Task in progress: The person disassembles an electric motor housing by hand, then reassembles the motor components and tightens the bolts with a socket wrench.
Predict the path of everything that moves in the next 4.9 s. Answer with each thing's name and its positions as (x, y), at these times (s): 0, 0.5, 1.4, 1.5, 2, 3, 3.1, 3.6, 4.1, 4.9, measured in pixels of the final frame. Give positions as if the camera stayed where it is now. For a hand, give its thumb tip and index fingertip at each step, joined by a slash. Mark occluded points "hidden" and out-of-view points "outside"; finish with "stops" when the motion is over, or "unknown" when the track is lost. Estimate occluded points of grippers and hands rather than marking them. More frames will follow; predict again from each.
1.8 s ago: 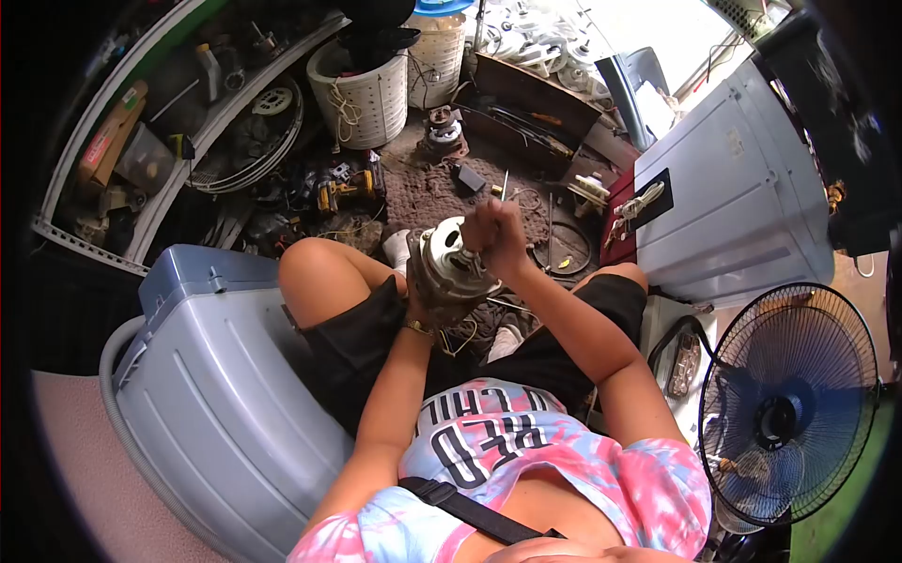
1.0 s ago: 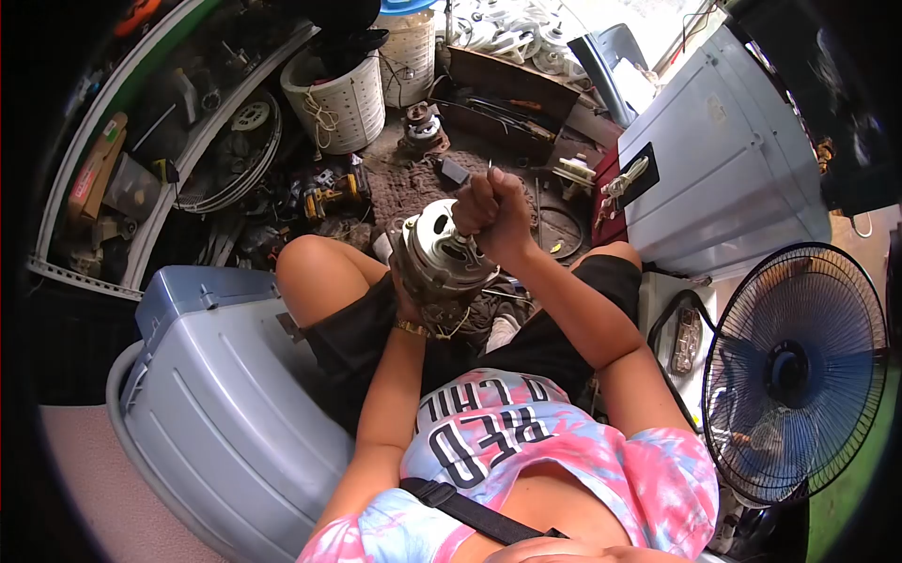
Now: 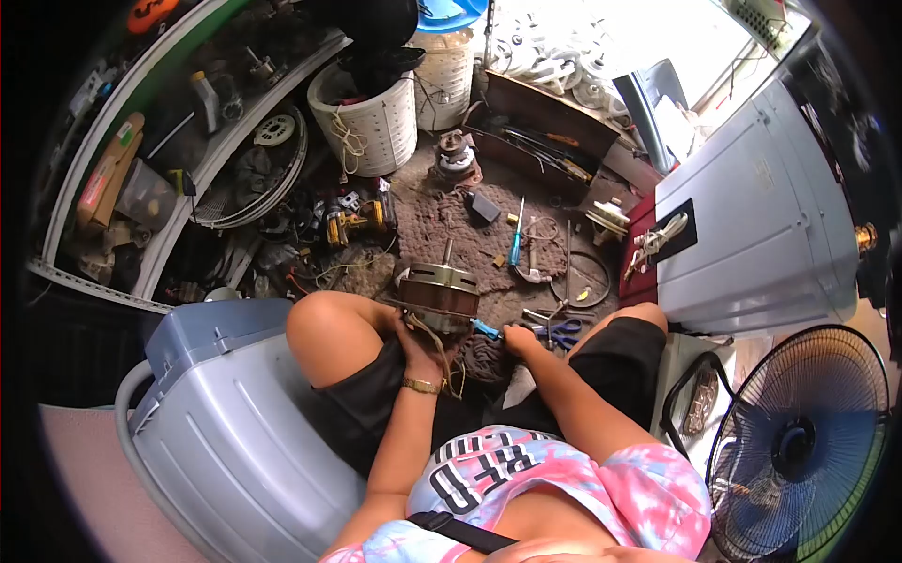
silver electric motor: (440, 293) (435, 300) (469, 316) (468, 322) (461, 311) (460, 234) (456, 242) (451, 217) (449, 234) (426, 241)
light-blue-handled screwdriver: (489, 332) (499, 234) hidden hidden hidden hidden hidden hidden hidden (521, 313)
left hand: (398, 307)/(436, 292) (394, 311)/(429, 299) (412, 314)/(450, 301) (413, 313)/(454, 295) (416, 307)/(457, 292) (442, 221)/(450, 227) (441, 232)/(445, 237) (435, 209)/(436, 209) (432, 226)/(432, 226) (439, 243)/(435, 234)
right hand: (508, 338)/(508, 333) (525, 264)/(515, 242) (553, 222)/(539, 261) (555, 224)/(540, 265) (477, 369)/(499, 290) (479, 230)/(467, 228) (474, 237)/(464, 236) (470, 214)/(464, 211) (467, 230)/(459, 229) (480, 200)/(469, 215)

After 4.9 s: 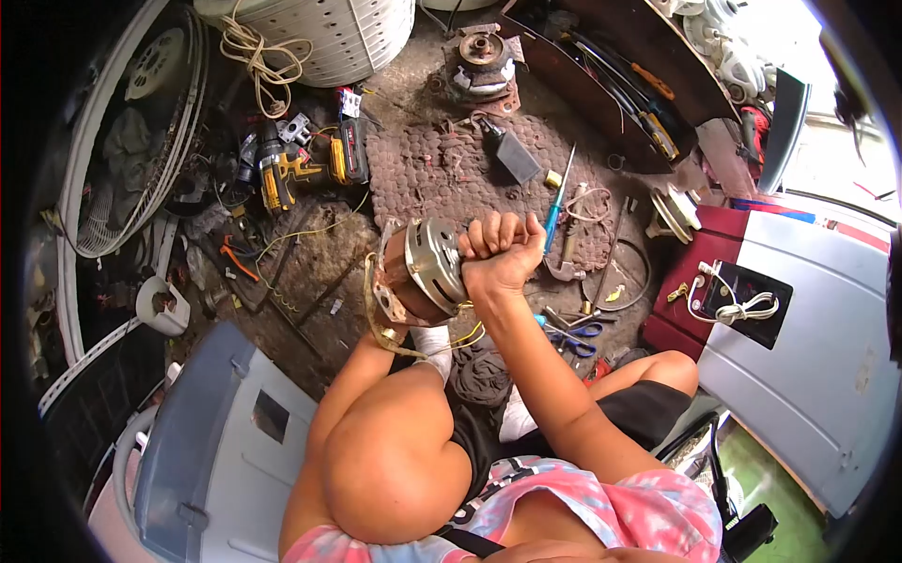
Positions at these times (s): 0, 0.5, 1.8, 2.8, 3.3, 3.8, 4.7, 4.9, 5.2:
silver electric motor: (421, 272) (444, 263) (425, 262) (405, 242) (419, 244) (424, 243) (441, 231) (450, 224) (454, 227)
left hand: (444, 266)/(435, 232) (398, 236)/(407, 216) (381, 237)/(429, 228) (355, 232)/(403, 229) (356, 232)/(397, 229) (358, 230)/(397, 228) (383, 212)/(417, 212) (398, 201)/(432, 204) (407, 212)/(433, 218)
right hand: (534, 213)/(508, 244) (515, 222)/(500, 230) (446, 264)/(448, 215) (432, 254)/(415, 212) (459, 252)/(429, 216) (461, 254)/(434, 217) (472, 239)/(456, 215) (485, 235)/(476, 220) (489, 233)/(463, 239)

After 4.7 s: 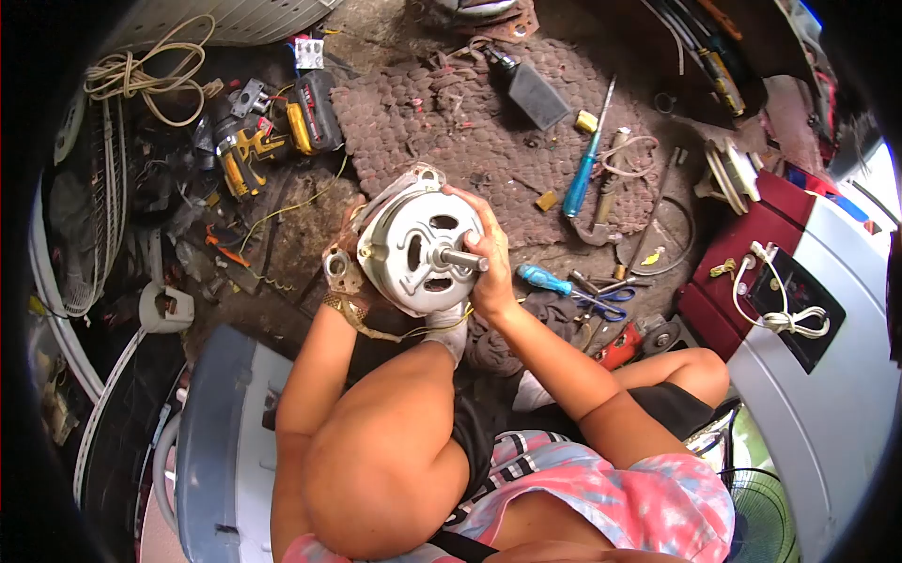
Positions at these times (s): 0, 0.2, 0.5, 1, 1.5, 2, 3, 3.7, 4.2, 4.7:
silver electric motor: (419, 249) (437, 223) (448, 212) (426, 235) (458, 256) (419, 248) (434, 260) (394, 254) (427, 261) (465, 277)
Y-shaped socket wrench: (595, 289) (595, 289) (595, 289) (595, 289) (595, 289) (595, 289) (587, 317) (548, 272) (607, 225) (557, 174)
left hand: (353, 200)/(397, 193) (372, 180)/(419, 176) (390, 186)/(426, 186) (341, 202)/(375, 182) (425, 212)/(405, 174) (374, 190)/(364, 176) (368, 310)/(353, 293) (358, 216)/(337, 193) (437, 235)/(378, 206) (451, 230)/(422, 209)
right hand: (470, 241)/(450, 194) (493, 215)/(482, 188) (500, 202)/(469, 205) (459, 242)/(477, 201) (617, 229)/(617, 223) (597, 300)/(617, 284) (577, 338)/(579, 322) (527, 286)/(544, 266) (594, 241)/(605, 223) (533, 183)/(546, 176)

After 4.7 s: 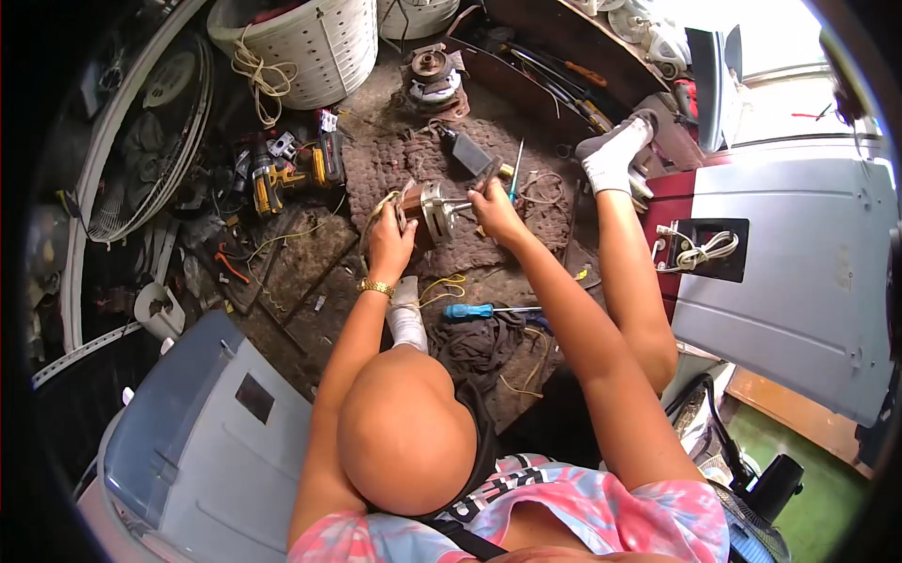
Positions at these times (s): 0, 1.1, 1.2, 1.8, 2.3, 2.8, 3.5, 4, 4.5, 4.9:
silver electric motor: (424, 214) (401, 216) (392, 220) (403, 212) (406, 209) (408, 207) (408, 208) (401, 210) (399, 208) (391, 216)
Y-shaped socket wrench: (483, 190) (414, 206) (393, 198) (448, 191) (433, 197) (476, 173) (453, 176) stops
left hand: (416, 221)/(398, 207) (380, 220)/(367, 202) (370, 224)/(359, 205) (392, 221)/(380, 207) (389, 217)/(379, 207) (401, 214)/(402, 194) (389, 232)/(385, 218) (385, 229)/(380, 215) (376, 227)/(377, 205) (363, 224)/(355, 212)
right hand: (467, 193)/(476, 190) (412, 205)/(415, 193) (402, 209)/(399, 201) (446, 196)/(457, 166) (450, 203)/(433, 196) (468, 182)/(473, 178) (444, 178)/(451, 179) (445, 185)/(450, 183) (441, 187)/(445, 186) (436, 187)/(436, 185)

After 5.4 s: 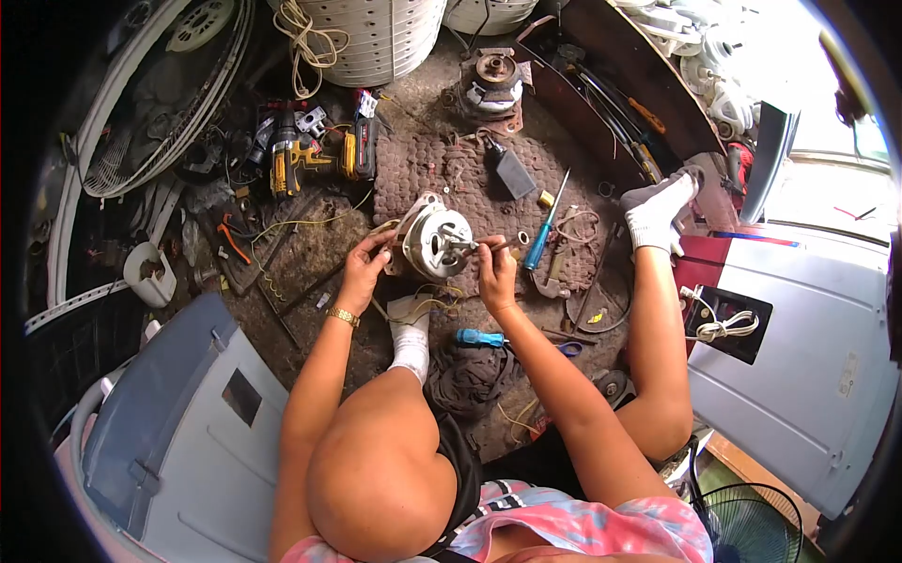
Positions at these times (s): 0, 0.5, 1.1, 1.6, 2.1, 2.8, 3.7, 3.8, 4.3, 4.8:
silver electric motor: (434, 241) (441, 237) (446, 235) (450, 233) (441, 236) (442, 286) (461, 305) (463, 303) (471, 298) (459, 266)
Y-shaped socket wrench: (488, 246) (506, 234) (511, 228) (514, 224) (505, 231) (501, 265) (503, 312) (503, 310) (515, 301) (511, 250)
left hand: (383, 249)/(394, 234) (399, 246)/(403, 229) (407, 262)/(402, 240) (416, 265)/(421, 243) (437, 185)/(437, 177) (408, 249)/(395, 244) (439, 285)/(428, 283) (442, 286)/(430, 283) (458, 271)/(445, 266) (459, 217)/(442, 227)
right hand: (482, 241)/(482, 243) (483, 232)/(495, 230) (492, 227)/(500, 228) (496, 222)/(506, 226) (486, 232)/(497, 234) (500, 260)/(501, 267) (495, 306)/(499, 314) (496, 306)/(501, 316) (508, 295)/(518, 299) (508, 243)/(515, 246)

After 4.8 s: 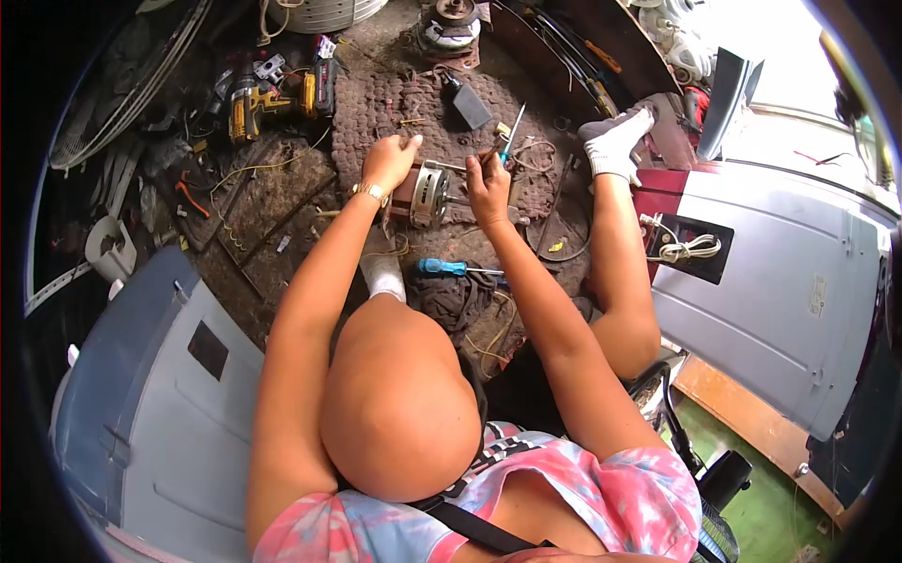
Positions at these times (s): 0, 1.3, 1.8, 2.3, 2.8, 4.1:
Y-shaped socket wrench: (471, 169) (469, 210) (469, 218) (465, 221) stops
long T-handle socket wrench: (275, 229) (275, 229) (278, 230) (264, 218) (300, 168) (313, 184)
thin yellow wire: (261, 167) (261, 167) (261, 167) (244, 147) (289, 109) (284, 122)
left hand: (418, 142)/(401, 154) (300, 204)/(273, 191) (235, 250)/(223, 256) (178, 198)/(174, 184) (217, 102)/(224, 91) (237, 128)/(233, 121)
right hand: (468, 161)/(475, 165) (462, 193)/(461, 198) (472, 229)/(462, 212) (461, 206)/(455, 216) stops

